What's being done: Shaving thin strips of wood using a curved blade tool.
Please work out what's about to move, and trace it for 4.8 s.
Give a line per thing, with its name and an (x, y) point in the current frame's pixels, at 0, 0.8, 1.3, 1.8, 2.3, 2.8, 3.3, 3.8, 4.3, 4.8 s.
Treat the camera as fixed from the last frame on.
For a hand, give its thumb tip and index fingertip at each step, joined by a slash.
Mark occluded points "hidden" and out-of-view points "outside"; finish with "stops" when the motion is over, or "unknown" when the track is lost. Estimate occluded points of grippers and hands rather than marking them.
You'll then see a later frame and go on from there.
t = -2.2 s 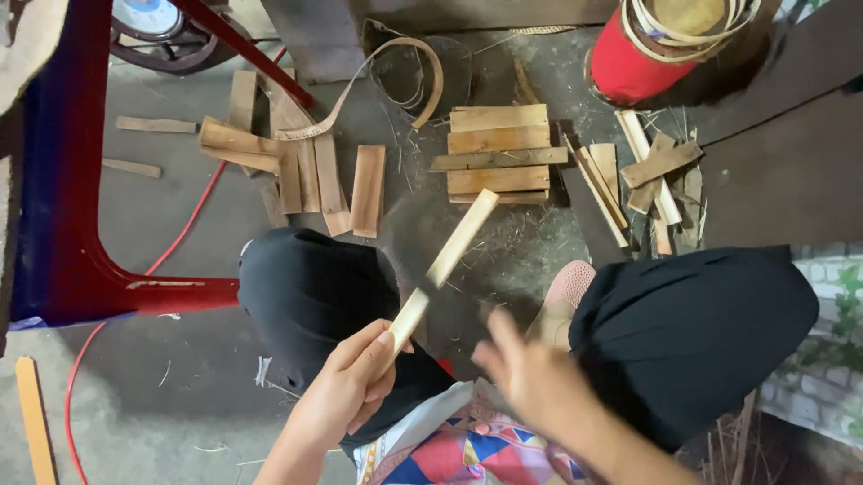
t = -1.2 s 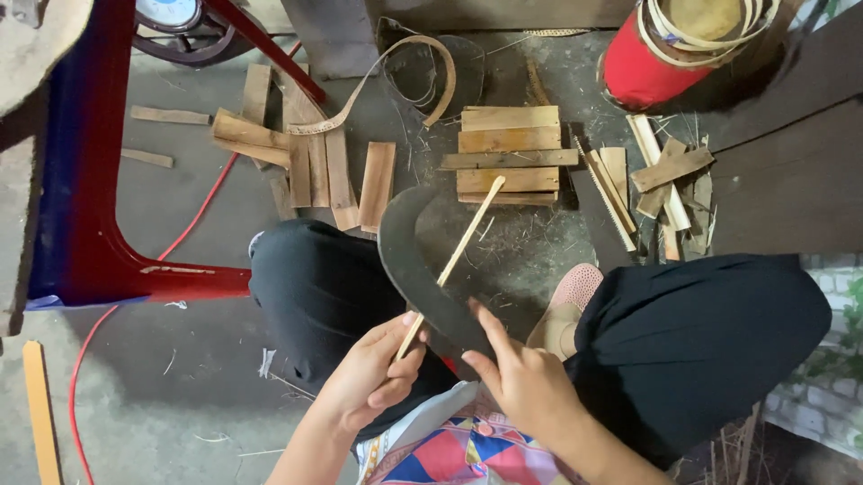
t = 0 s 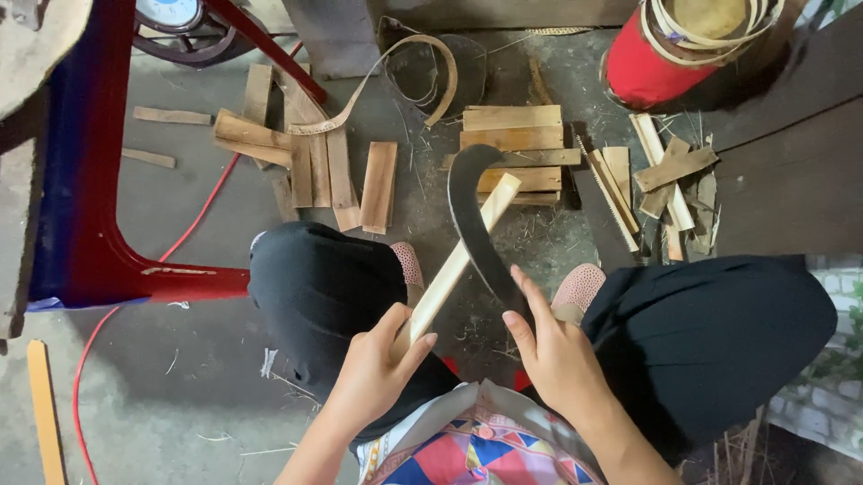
pale flat wood strip: (452, 269) (420, 281) (463, 319) (481, 283) (457, 288) (432, 310) (425, 316) (394, 329) (409, 327) (411, 326)
dark curved hook-shaped blade tool: (494, 273) (531, 244) (529, 261) (530, 257) (515, 268) (491, 271) (486, 271) (565, 245) (440, 325) (440, 320)
left hand: (431, 339)/(412, 342) (396, 351)/(375, 349) (460, 367)/(445, 371) (496, 332)/(468, 265) (460, 305)/(457, 295) (432, 324)/(433, 322) (426, 330)/(432, 328) (394, 342)/(406, 346) (412, 337)/(416, 341) (414, 335)/(420, 343)
right hand: (509, 315)/(513, 268) (541, 271)/(536, 242) (544, 277)/(543, 348) (553, 268)/(547, 346) (532, 316)/(530, 282) (511, 311)/(522, 279) (502, 317)/(517, 286) (569, 298)/(579, 273) (473, 378)/(475, 323) (475, 376)/(480, 321)

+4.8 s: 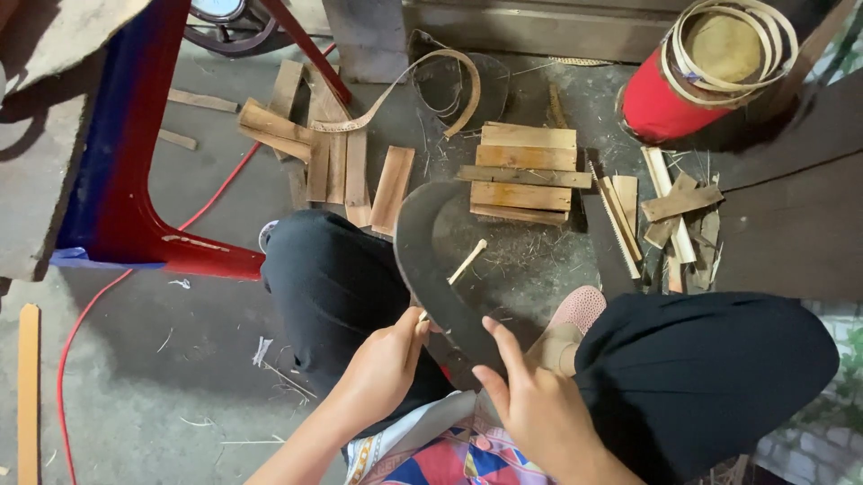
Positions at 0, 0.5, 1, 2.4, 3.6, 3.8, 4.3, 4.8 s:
pale flat wood strip: (423, 317) (428, 318) (424, 324) (425, 311) (428, 305) (423, 311) (410, 312) (402, 321)
dark curved hook-shaped blade tool: (452, 314) (487, 291) (530, 258) (480, 292) (479, 290) (477, 290) (572, 239) (609, 226)
left hand: (426, 325)/(429, 334) (431, 331)/(435, 335) (425, 335)/(431, 346) (427, 322)/(434, 334) (431, 312)/(430, 325) (435, 316)/(432, 337) (418, 320)/(404, 341) (408, 329)/(391, 344)
right hand: (480, 371)/(491, 319) (504, 333)/(522, 299) (544, 305)/(562, 299) (491, 340)/(516, 319) (498, 343)/(516, 317) (496, 342)/(515, 314) (576, 287)/(583, 290) (609, 265)/(615, 265)

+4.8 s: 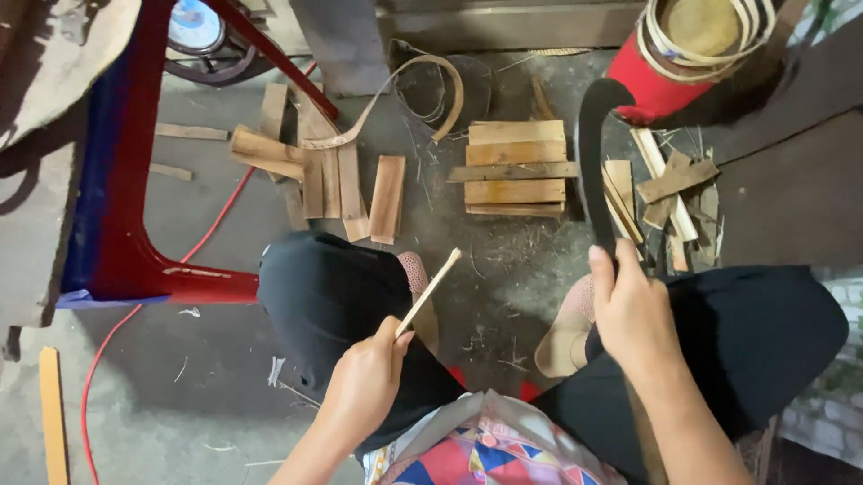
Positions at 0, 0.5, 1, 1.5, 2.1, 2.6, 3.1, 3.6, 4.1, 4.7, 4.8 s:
pale flat wood strip: (401, 330) (405, 316) (413, 320) (402, 321) (406, 321) (416, 319) (433, 319) (476, 290) (489, 298) (515, 285) (509, 292)
dark curved hook-shaped blade tool: (595, 216) (569, 223) (572, 221) (623, 227) (618, 228) (565, 228) (523, 268) (522, 295) (520, 287) (533, 311) (545, 331)
left hand: (408, 337)/(392, 354) (414, 322)/(399, 341) (417, 326)/(401, 343) (408, 329)/(392, 342) (407, 325)/(394, 349) (416, 325)/(403, 349) (443, 326)/(420, 338) (478, 277)/(479, 275) (494, 299)/(485, 289) (464, 307)/(465, 268) (355, 257)/(366, 235)
right hand: (598, 255)/(605, 254) (571, 269)/(581, 286) (577, 265)/(596, 268) (620, 264)/(611, 270) (617, 272)/(601, 269) (569, 266)/(582, 275) (532, 301)/(537, 313) (542, 301)/(527, 310) (521, 312)/(537, 301) (516, 337)/(518, 296) (512, 337)/(515, 305)

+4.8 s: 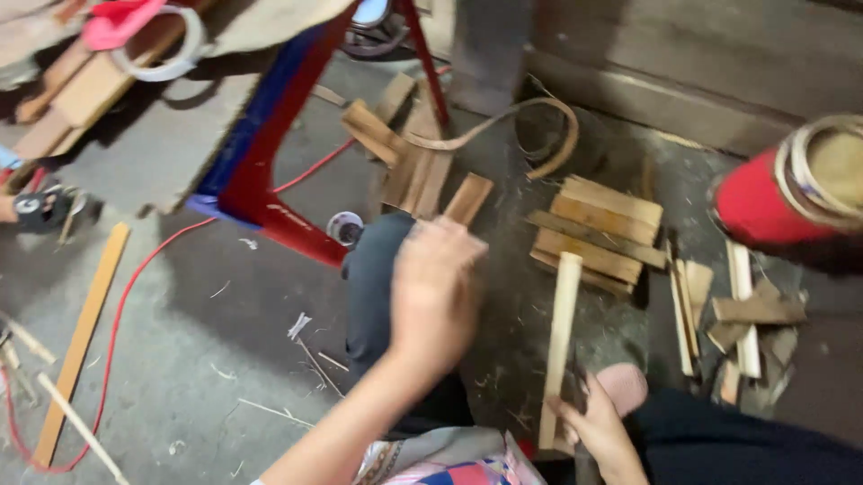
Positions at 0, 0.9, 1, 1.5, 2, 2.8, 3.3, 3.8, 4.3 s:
pale flat wood strip: (560, 350) (552, 363) (540, 352) (526, 360) (526, 367) (498, 382) (489, 364) (504, 368) (515, 374)
dark curved hook-shaped blade tool: (583, 404) (578, 371) (589, 365) (565, 371) (603, 389) (586, 367) (574, 341) (538, 357) (538, 365)
left hand: (461, 265)/(481, 250) (550, 335)/(566, 341) (540, 330)/(556, 338) (532, 339)/(528, 313) (540, 352)/(538, 355) (502, 391)/(515, 387) (501, 368)/(484, 381) (507, 375)/(497, 393) (516, 379)/(519, 381)
right hand: (548, 395)/(560, 365) (564, 395)/(567, 371) (575, 395)/(572, 373) (558, 406)/(571, 384) (614, 400)/(582, 386) (615, 394)/(551, 368) (609, 375)/(544, 327) (542, 406)/(558, 354) (544, 404)/(550, 359)

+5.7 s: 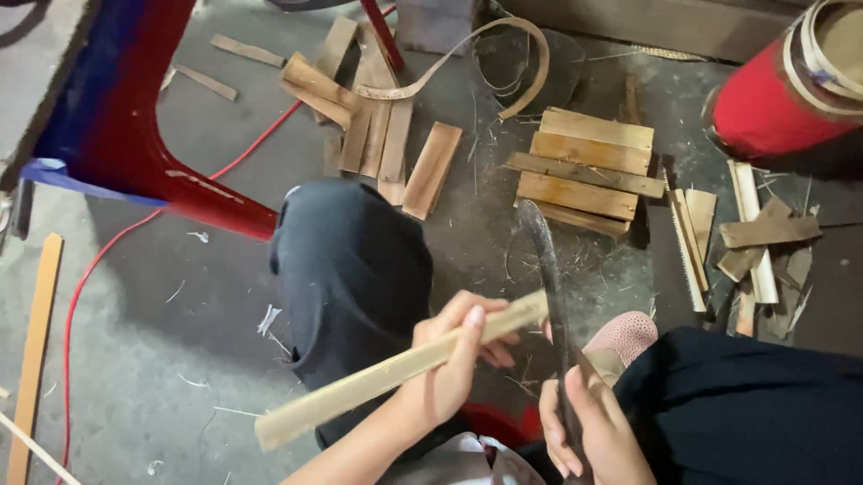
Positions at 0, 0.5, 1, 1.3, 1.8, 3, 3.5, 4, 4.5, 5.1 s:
pale flat wood strip: (405, 366) (404, 352) (431, 362) (419, 373) (372, 361) (458, 365) (474, 349) (451, 341) (461, 335) (462, 366)
dark curved hook-shaped blade tool: (558, 323) (560, 313) (541, 317) (533, 323) (570, 323) (554, 321) (503, 332) (480, 347) (482, 331) (512, 323)
left hand: (480, 308)/(508, 313) (478, 290)/(499, 303) (492, 311)/(505, 317) (488, 319)/(499, 328) (461, 304)/(468, 318) (490, 340)/(489, 365) (484, 348)/(465, 370) (450, 351)/(469, 361) (467, 340)/(452, 362) (484, 340)/(514, 341)
right hand: (571, 368)/(537, 323) (555, 378)/(568, 319) (544, 378)/(550, 319) (545, 394)/(548, 322) (561, 356)/(559, 327) (582, 384)/(558, 400) (517, 384)/(530, 390) (496, 402)/(516, 383) (495, 374)/(503, 375) (521, 360)/(519, 374)

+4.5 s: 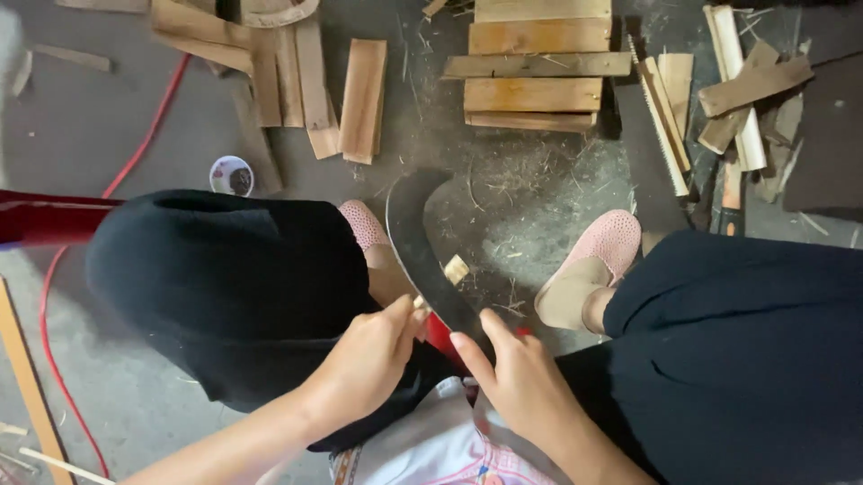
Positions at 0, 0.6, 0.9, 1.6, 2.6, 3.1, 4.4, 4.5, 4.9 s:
pale flat wood strip: (414, 307) (413, 351) (408, 336) (401, 344) (396, 355) (393, 358) (404, 360) (406, 362) (416, 362)
dark curved hook-shaped blade tool: (440, 294) (470, 278) (451, 285) (456, 294) (428, 317) (430, 315) (429, 312) (431, 317) (417, 331)
left hand: (421, 313)/(409, 339) (430, 319)/(472, 304) (421, 314)/(458, 310) (406, 342)/(421, 348) (413, 337)/(433, 349) (410, 339)/(423, 359) (421, 354)/(440, 353) (415, 356)/(441, 356) (436, 373)/(464, 294)
right hand: (459, 340)/(474, 333) (485, 319)/(489, 330) (470, 336)/(479, 333) (485, 348)/(487, 324) (474, 381)/(473, 337) (476, 379)/(473, 340) (474, 366)/(473, 329) (476, 367)/(471, 329) (475, 387)/(467, 348)

